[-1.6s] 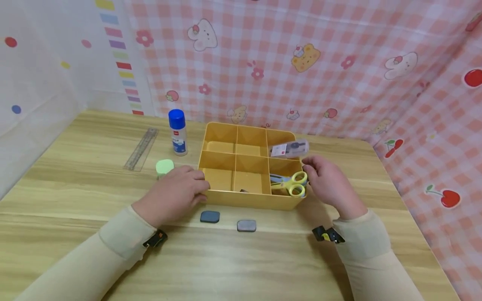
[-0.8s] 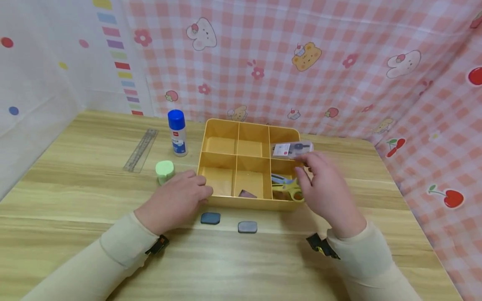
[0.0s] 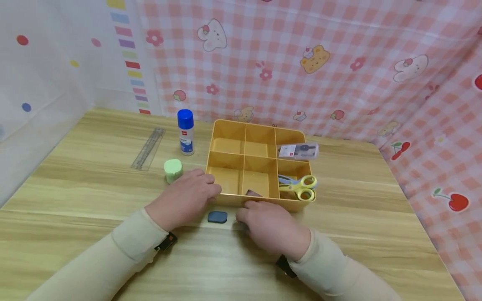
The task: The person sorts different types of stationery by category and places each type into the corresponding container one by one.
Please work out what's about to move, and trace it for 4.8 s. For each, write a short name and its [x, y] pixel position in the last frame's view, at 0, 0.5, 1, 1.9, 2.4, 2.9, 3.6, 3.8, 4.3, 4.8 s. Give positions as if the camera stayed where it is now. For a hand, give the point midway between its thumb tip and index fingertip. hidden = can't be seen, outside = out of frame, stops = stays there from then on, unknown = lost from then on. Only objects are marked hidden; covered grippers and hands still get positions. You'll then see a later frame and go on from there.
light gray eraser: [244, 226] [254, 181] [248, 183] stops
dark blue-gray eraser: [218, 217] [218, 217] [217, 218] [227, 202] [232, 193] [258, 178] [258, 181] stops
right hand: [244, 220] [248, 180] [213, 218] [212, 220] [228, 194] [252, 180] stops

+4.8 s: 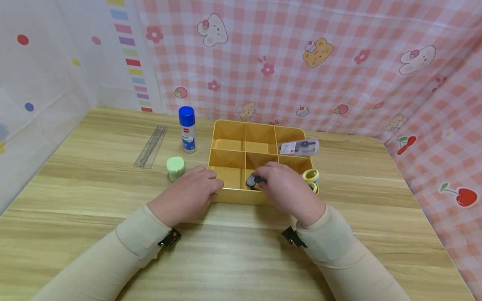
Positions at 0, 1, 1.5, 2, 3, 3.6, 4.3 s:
light green pencil sharpener: [175, 167] [178, 171] [179, 172] [181, 169] [227, 172] [227, 174] [225, 176]
left hand: [219, 194] [209, 175] [186, 167] [187, 163] [234, 169] [233, 175] [223, 142]

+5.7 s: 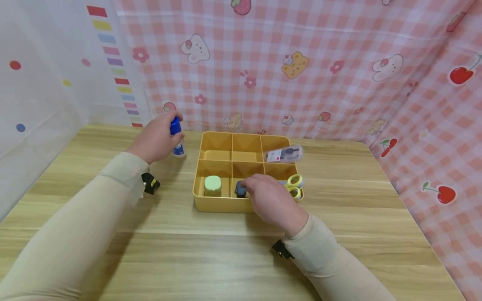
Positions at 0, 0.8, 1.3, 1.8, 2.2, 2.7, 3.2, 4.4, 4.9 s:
glue bottle with blue cap: [177, 137] [198, 120] [225, 123] [246, 133] [252, 143] [250, 145] stops
left hand: [186, 128] [205, 112] [229, 114] [250, 125] [257, 138] [255, 142] [258, 140] [215, 119] [172, 128]
right hand: [242, 186] [243, 186] [244, 187] [244, 187] [244, 187] [244, 187] [242, 191] [240, 201] [240, 201]

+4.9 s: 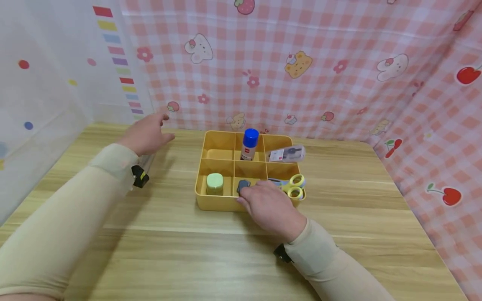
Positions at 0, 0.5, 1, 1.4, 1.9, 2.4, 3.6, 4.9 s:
clear plastic ruler: hidden [144, 155] [148, 151] [148, 151] hidden hidden [217, 155] [204, 152]
left hand: [175, 127] [151, 155] [146, 165] [141, 163] [138, 145] [176, 129] [209, 155] [144, 175]

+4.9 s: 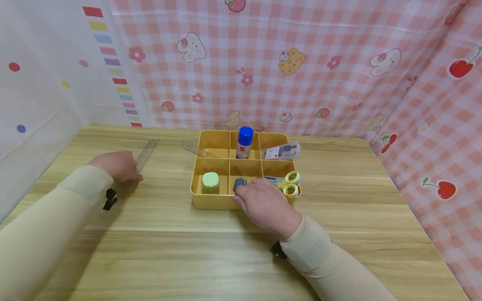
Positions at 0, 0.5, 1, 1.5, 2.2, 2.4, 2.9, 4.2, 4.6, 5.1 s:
clear plastic ruler: [144, 157] [145, 158] [147, 157] [149, 156] [146, 155] [146, 155] [142, 149] [173, 133] [187, 140] [196, 149]

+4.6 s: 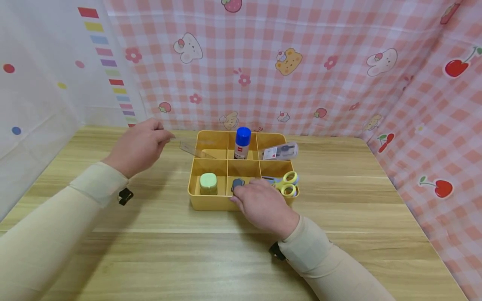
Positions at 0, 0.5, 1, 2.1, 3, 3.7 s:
clear plastic ruler: [185, 140] [193, 150] [197, 152] [200, 153] [203, 154] [206, 155]
left hand: [174, 141] [181, 141] [185, 147] [188, 151] [192, 153] [196, 155]

